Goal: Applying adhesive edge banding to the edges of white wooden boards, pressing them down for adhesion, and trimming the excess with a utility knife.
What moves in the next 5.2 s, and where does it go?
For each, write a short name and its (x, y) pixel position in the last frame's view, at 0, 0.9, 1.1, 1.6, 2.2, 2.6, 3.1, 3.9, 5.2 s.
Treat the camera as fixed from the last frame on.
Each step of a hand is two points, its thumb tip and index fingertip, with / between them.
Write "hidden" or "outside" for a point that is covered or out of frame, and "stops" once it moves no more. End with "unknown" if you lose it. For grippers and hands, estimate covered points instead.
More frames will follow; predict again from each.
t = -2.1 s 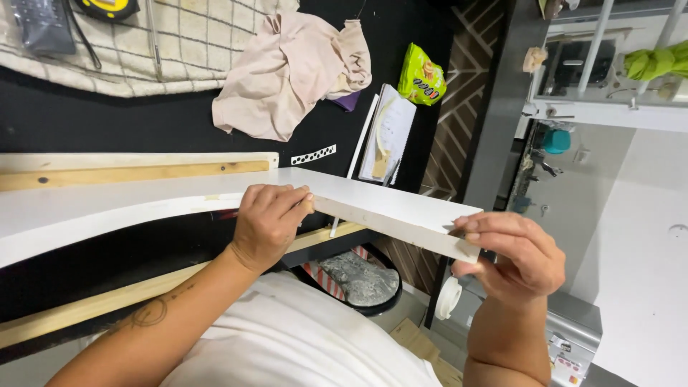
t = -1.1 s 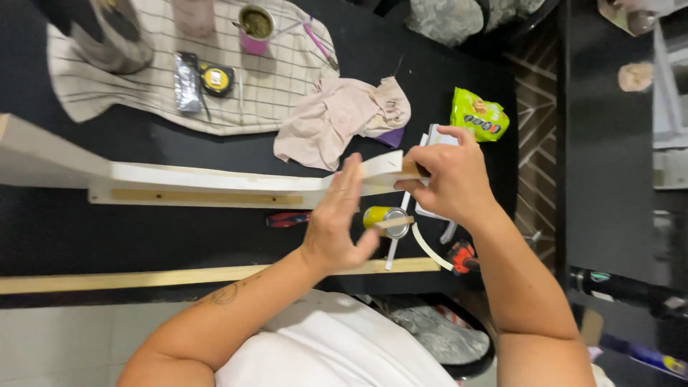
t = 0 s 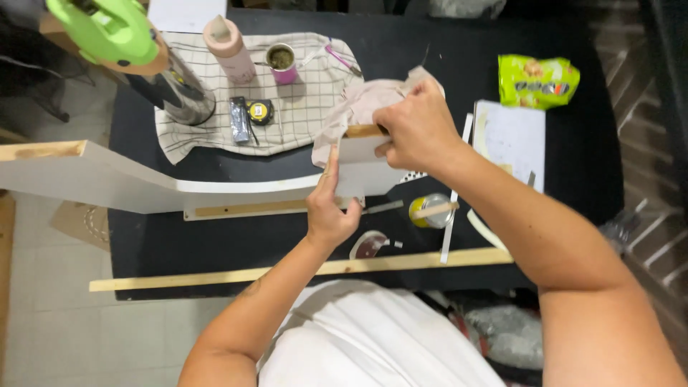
white U-shaped wooden board: (247, 195) (256, 191) (245, 194) (264, 190) (240, 192) (223, 193) (196, 199) (203, 195) (258, 184)
left hand: (351, 195)/(335, 146) (304, 210)/(310, 175) (279, 212)/(281, 178) (220, 200)/(211, 170) unknown
right hand: (382, 148)/(388, 131) (384, 149)/(398, 131) (387, 145)/(406, 127) (390, 141)/(414, 121) (237, 202)/(225, 181) (203, 219)/(209, 178) (172, 236)/(168, 184) (196, 230)/(196, 186) (302, 242)/(304, 251)

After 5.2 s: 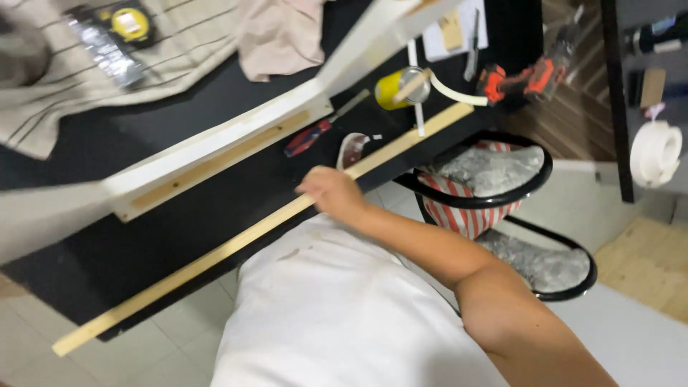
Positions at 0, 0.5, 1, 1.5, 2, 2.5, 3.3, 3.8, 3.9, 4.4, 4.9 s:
white U-shaped wooden board: (210, 145) (210, 145) (210, 145) (210, 145) (207, 153) (216, 153) (222, 151) (210, 147) (223, 149) (220, 146) (210, 150)
small wooden block: (449, 30) (449, 30) (478, 6) (306, 120) (236, 108) (250, 104) (296, 76) (288, 76) (292, 74) (327, 30) (348, 20)
right hand: (299, 187)/(304, 194) (448, 62)/(460, 55) (462, 23)/(480, 17) (426, 68)/(455, 25) (414, 10)/outside (427, 16)/outside (406, 19)/outside (398, 14)/outside (401, 17)/outside (401, 28)/outside (399, 32)/outside

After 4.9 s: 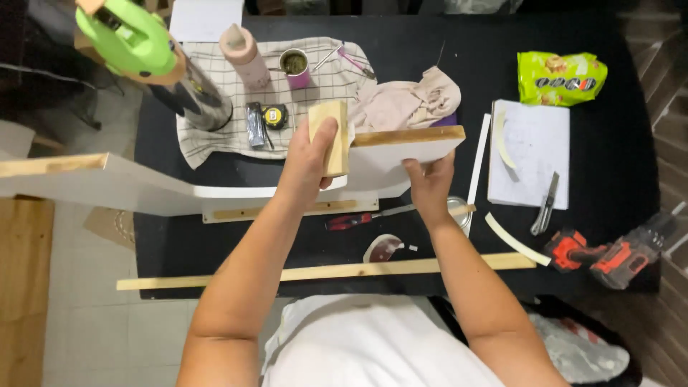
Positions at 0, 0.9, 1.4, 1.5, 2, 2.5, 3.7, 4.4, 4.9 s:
white U-shaped wooden board: (258, 198) (259, 199) (260, 198) (261, 199) (261, 199) (267, 201) (260, 201) (287, 196) (276, 201)
small wooden block: (330, 138) (331, 170) (328, 171) (327, 158) (326, 174) (326, 178) (298, 182) (270, 177) (230, 177)
left hand: (332, 116)/(332, 127) (336, 155)/(328, 162) (335, 164)/(328, 164) (335, 147)/(326, 149) (333, 168)/(320, 167) (329, 172)/(318, 172) (308, 186)/(280, 175) (280, 180)/(250, 169) (242, 183)/(214, 171)

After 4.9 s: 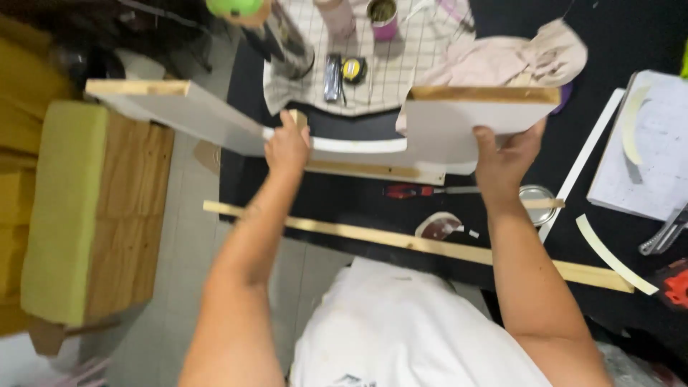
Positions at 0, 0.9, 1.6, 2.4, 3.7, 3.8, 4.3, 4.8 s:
small wooden block: (298, 123) (383, 128) (390, 143) (390, 105) (395, 140) (388, 138) (345, 190) (336, 141)
left hand: (307, 129)/(284, 114) (392, 131)/(370, 123) (401, 138)/(380, 137) (392, 84)/(393, 93) (405, 134)/(386, 136) (396, 140)/(376, 132) (345, 184)/(332, 184) (98, 126)/(85, 112)
right hand: (464, 124)/(530, 88) (460, 124)/(522, 89) (465, 125)/(525, 91) (466, 125)/(528, 90) (468, 129)/(526, 99) (471, 126)/(525, 98) (409, 197)/(424, 179) (329, 135)/(353, 110)

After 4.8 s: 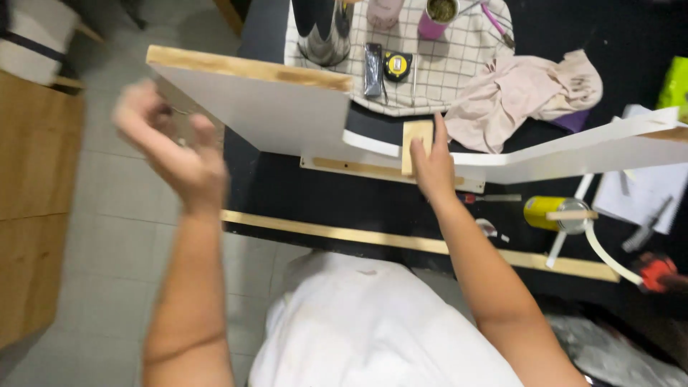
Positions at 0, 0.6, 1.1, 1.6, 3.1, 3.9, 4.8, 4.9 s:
white U-shaped wooden board: (392, 156) (442, 163) (439, 162) (432, 165) (389, 155) (415, 162) (408, 163) (408, 162)
small wooden block: (416, 146) (389, 136) (370, 142) (368, 151) (375, 144) (363, 117) (354, 125) (354, 116)
left hand: (199, 122)/(153, 93) (220, 82)/(208, 70) (217, 82)/(209, 70) (217, 81)/(214, 71) (217, 84)/(212, 77) (217, 76)/(204, 62) (185, 74)/(190, 69) (183, 77)/(188, 71)
right hand: (417, 140)/(436, 113) (386, 132)/(404, 110) (373, 129)/(385, 110) (372, 131)/(386, 113) (373, 126)/(388, 102) (357, 116)/(380, 87) (350, 125)/(364, 130) (352, 115)/(366, 119)

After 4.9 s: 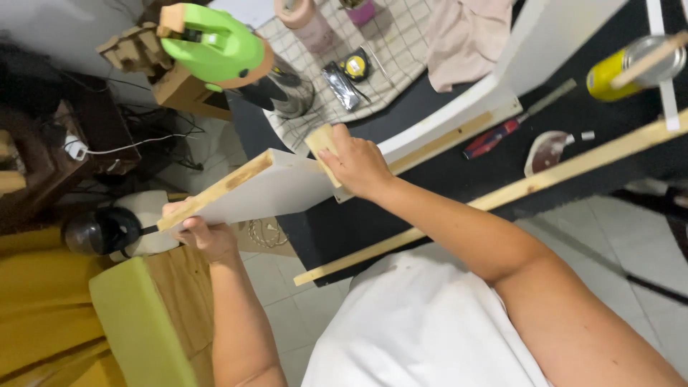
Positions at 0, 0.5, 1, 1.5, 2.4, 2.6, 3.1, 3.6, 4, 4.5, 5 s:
white U-shaped wooden board: (417, 140) (408, 146) (398, 153) (388, 163) (386, 161) (387, 158) (354, 189) (335, 220) (346, 194) (331, 202) (310, 215)
small wooden block: (324, 151) (305, 142) (304, 141) (319, 136) (325, 138) (316, 141) (339, 116) (372, 134) (336, 127) (341, 112) (353, 157)
left hand: (185, 222)/(193, 210) (197, 209)/(189, 202) (198, 212)/(203, 202) (205, 210)/(207, 204) (215, 199)/(214, 196) (213, 200)/(213, 196) (242, 178)/(217, 176) (205, 191)/(204, 186) (227, 185)/(221, 197) (221, 190)/(215, 197) (220, 194)/(215, 200)
right hand: (320, 152)/(337, 144) (300, 141)/(319, 122) (298, 136)/(316, 126) (316, 142)/(316, 131) (322, 148)/(320, 134) (303, 141)/(305, 126) (337, 121)/(322, 97) (357, 131)/(364, 104) (320, 123)/(333, 109) (327, 103)/(346, 88) (335, 146)/(353, 137)

